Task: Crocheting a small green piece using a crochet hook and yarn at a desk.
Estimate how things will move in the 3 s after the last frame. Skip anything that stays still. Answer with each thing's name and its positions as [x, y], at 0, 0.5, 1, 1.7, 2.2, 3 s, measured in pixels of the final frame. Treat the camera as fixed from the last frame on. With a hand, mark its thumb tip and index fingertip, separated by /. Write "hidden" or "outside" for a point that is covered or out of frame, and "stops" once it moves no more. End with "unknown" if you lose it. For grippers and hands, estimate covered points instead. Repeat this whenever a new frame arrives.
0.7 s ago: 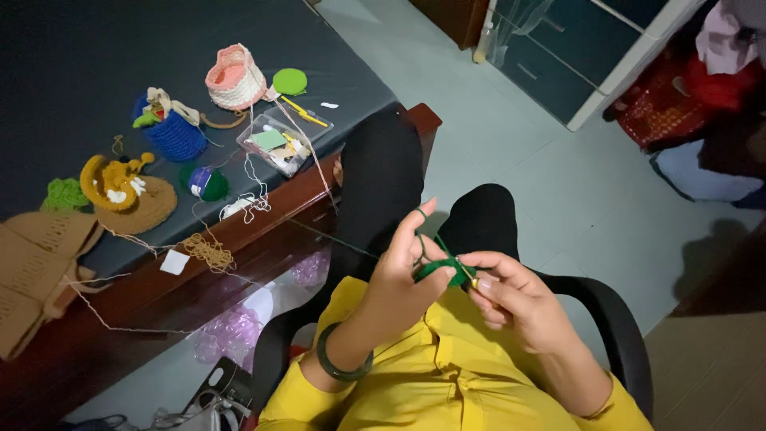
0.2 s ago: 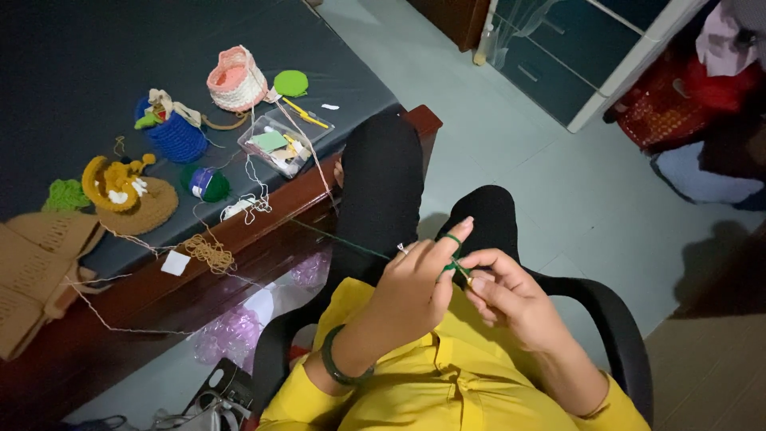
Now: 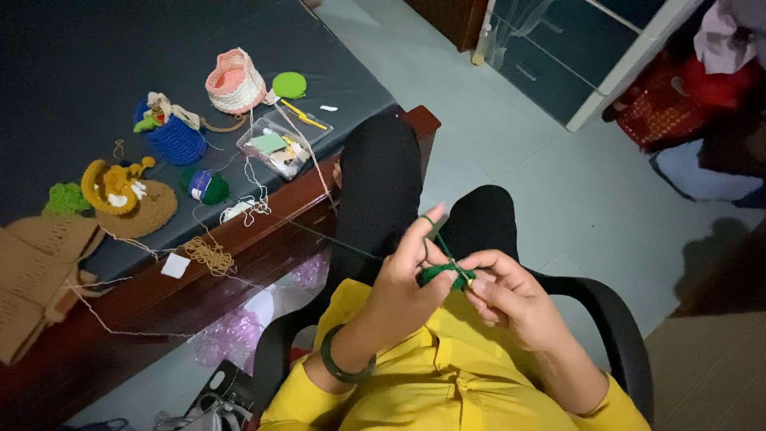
small dark green crochet piece: [443, 275] [441, 279] [435, 291] [458, 291] [466, 285] [466, 297]
yellow-handled crochet hook: [468, 281] [478, 280] [471, 286] [472, 272] [472, 264] [481, 281]
left hand: [450, 271]/[440, 207] [446, 273]/[436, 203] [437, 286]/[451, 220] [455, 291]/[469, 246] [460, 290]/[463, 242] [427, 237]/[439, 220]
right hand: [475, 283]/[460, 268] [483, 284]/[476, 276] [494, 294]/[474, 286] [479, 291]/[461, 274] [490, 273]/[475, 256] [476, 301]/[470, 299]

